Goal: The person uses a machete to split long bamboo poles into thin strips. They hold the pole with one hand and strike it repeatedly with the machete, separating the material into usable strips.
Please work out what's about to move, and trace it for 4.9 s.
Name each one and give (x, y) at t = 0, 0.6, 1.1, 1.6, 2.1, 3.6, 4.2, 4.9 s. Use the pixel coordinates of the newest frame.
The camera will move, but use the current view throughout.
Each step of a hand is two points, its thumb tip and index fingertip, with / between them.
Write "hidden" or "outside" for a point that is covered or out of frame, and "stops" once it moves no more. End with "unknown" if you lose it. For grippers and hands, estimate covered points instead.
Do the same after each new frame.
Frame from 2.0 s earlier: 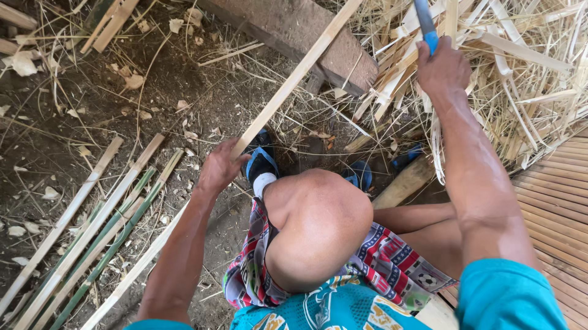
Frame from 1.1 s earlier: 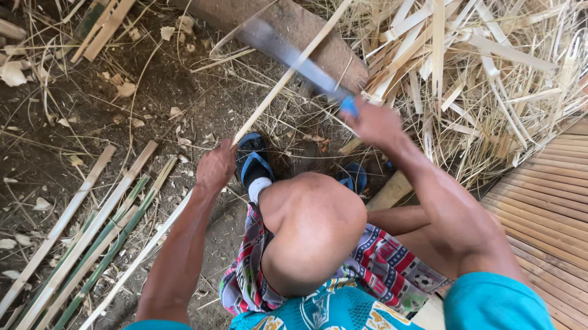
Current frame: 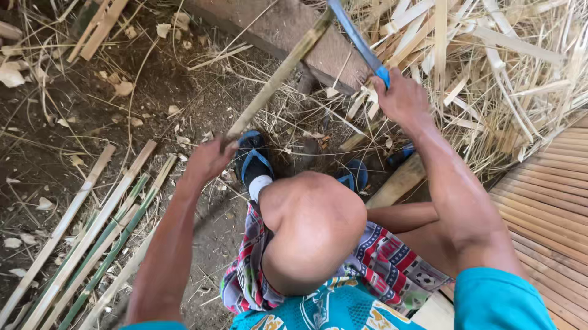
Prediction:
blue-handled machete: (356, 39) (281, 91) (272, 89) (280, 73) (300, 49) (320, 48) (302, 79) (414, 20)
long green-backed bamboo strip: (221, 147) (240, 130) (227, 128) (225, 142) (223, 157) (242, 138) (232, 153) (221, 162)
left hand: (235, 145)/(228, 144) (258, 112)/(261, 104) (245, 118)/(244, 111) (236, 138)/(227, 134) (233, 152)/(226, 151) (259, 121)/(256, 113) (245, 144)/(239, 143) (237, 157)/(228, 147)
right hand: (376, 80)/(390, 89) (333, 122)/(352, 121) (319, 123)/(336, 116) (323, 120)/(339, 115) (331, 98)/(348, 93) (348, 98)/(365, 96) (356, 121)/(365, 105) (402, 49)/(410, 61)

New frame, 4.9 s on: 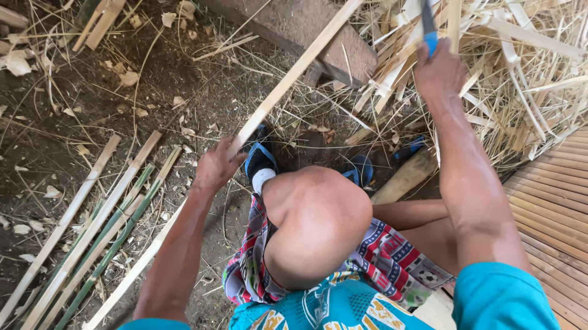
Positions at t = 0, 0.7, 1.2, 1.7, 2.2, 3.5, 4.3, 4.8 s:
blue-handled machete: (427, 18) (293, 73) (272, 96) (387, 28) (321, 41) (371, 44) (402, 31) (331, 45)
long green-backed bamboo strip: (227, 156) (229, 149) (238, 137) (220, 156) (233, 129) (245, 143) (227, 141) (229, 143)
left hand: (243, 151)/(234, 141) (241, 142)/(233, 141) (252, 122)/(254, 129) (214, 166)/(217, 170) (282, 84)/(277, 83) (262, 131)/(265, 111) (240, 134)/(236, 127) (245, 134)/(241, 135)
right hand: (415, 48)/(422, 60) (342, 119)/(354, 120) (327, 127)/(342, 125) (394, 67)/(406, 70) (353, 96)/(367, 102) (373, 88)/(385, 88) (405, 67)/(420, 71) (366, 105)/(376, 101)

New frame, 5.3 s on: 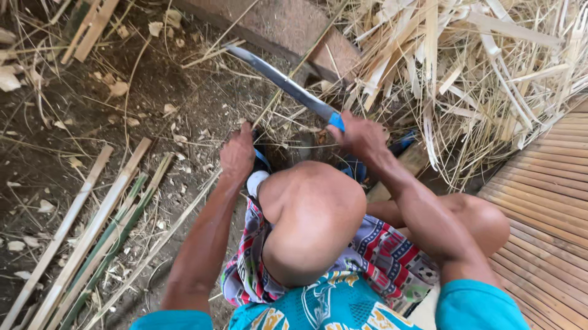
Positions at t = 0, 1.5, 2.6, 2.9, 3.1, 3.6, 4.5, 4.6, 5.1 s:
blue-handled machete: (287, 85) (332, 40) (429, 27) (268, 112) (398, 31) (424, 28) (355, 8) (336, 3) (263, 20)
long green-backed bamboo strip: (234, 149) (226, 142) (226, 145) (235, 139) (236, 141) (236, 139) (198, 152) (180, 158) (138, 186)
left hand: (249, 135)/(246, 129) (261, 118)/(253, 92) (240, 136)/(239, 125) (254, 123)/(244, 119) (253, 129)/(247, 123) (248, 133)/(242, 131) (253, 101)/(246, 82) (250, 91)/(246, 77) (212, 103)/(201, 103)
right hand: (327, 129)/(342, 123) (347, 91)/(362, 88) (420, 53)/(422, 66) (319, 136)/(332, 128) (396, 67)/(407, 71) (419, 62)/(428, 69) (374, 60)/(384, 56) (360, 62)/(371, 49) (307, 72)/(313, 64)

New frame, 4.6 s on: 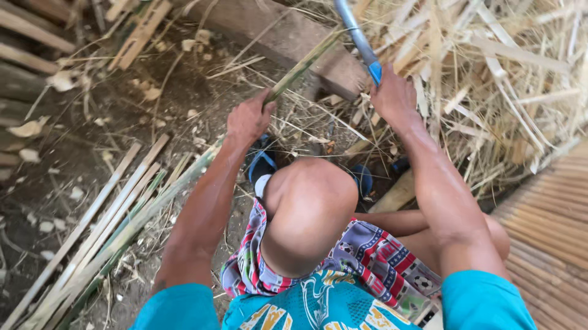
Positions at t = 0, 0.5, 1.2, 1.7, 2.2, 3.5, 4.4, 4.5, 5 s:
blue-handled machete: (356, 35) (290, 45) outside (258, 47) (226, 80) outside outside outside outside
long green-backed bamboo strip: (202, 160) (122, 197) (163, 187) (131, 194) (108, 225) (151, 193) stops
wide pale bamboo strip: (144, 35) (144, 35) (144, 35) (144, 35) (144, 35) (144, 35) (144, 35) (144, 35) outside
left hand: (273, 104)/(271, 92) (238, 113)/(228, 112) (284, 79)/(282, 70) (220, 128)/(213, 123) (180, 174)/(162, 186) (187, 28)/(188, 28) (164, 15)/outside (160, 15)/outside (154, 23)/(151, 13)
right hand: (375, 87)/(386, 77) (326, 93)/(332, 87) (344, 39)/(351, 32) (301, 85)/(303, 65) (285, 98)/(285, 88) (248, 43)/(259, 37) (213, 0)/outside (219, 1)/(230, 3) (227, 14)/(235, 7)

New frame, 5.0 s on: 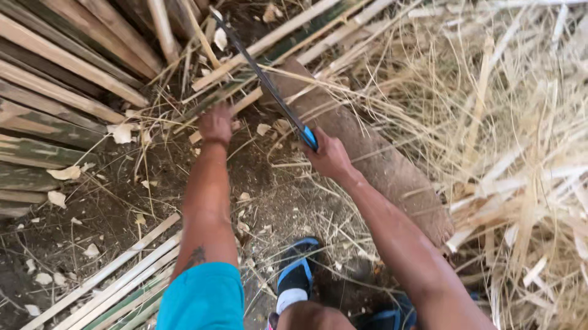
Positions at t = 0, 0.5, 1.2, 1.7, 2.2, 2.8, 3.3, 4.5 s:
blue-handled machete: (266, 84) (286, 71) (445, 164) (460, 214) (383, 216) (381, 198) (400, 198) (407, 199)
wide pale bamboo strip: (299, 62) (286, 48) outside outside (447, 314) (400, 273) (388, 268) (349, 302)
left hand: (223, 116)/(222, 105) (214, 97)/(208, 81) (302, 184)/(275, 180) (344, 250)/(325, 239) (335, 260)/(319, 247) (304, 269)/(290, 258) (300, 281)/(280, 264) (304, 272)/(285, 254)
right hand: (302, 146)/(312, 140) (305, 135)/(316, 130) (424, 233)/(436, 225) (415, 266)/(417, 267) (406, 278)/(415, 276) (410, 254)/(423, 249) (422, 251)/(435, 249) (422, 244)/(432, 241)

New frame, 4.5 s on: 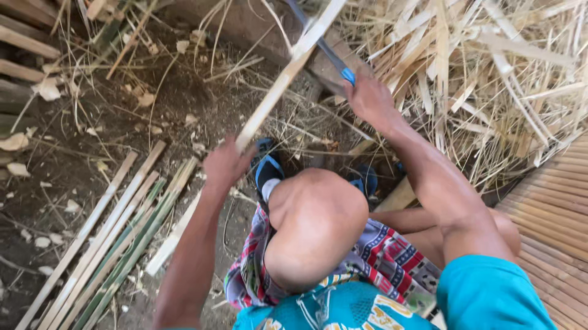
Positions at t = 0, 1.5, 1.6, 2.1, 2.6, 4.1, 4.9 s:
blue-handled machete: (320, 42) (258, 116) (322, 38) (268, 102) (334, 33) (276, 93) (342, 44)
wide pale bamboo strip: (257, 119) (252, 144) (243, 146) (245, 148) (243, 149) (254, 134) (244, 162)
left hand: (255, 152)/(234, 145) (245, 151)/(245, 143) (235, 171)/(237, 160) (240, 164)/(238, 157) (246, 163)/(238, 154) (264, 135)/(251, 127) (226, 182)/(220, 168)
right hand: (345, 81)/(357, 78) (318, 116)/(327, 109) (356, 72)/(375, 69) (328, 114)/(334, 108) (365, 81)/(381, 81) (331, 111)/(344, 108) (375, 84)/(391, 84)

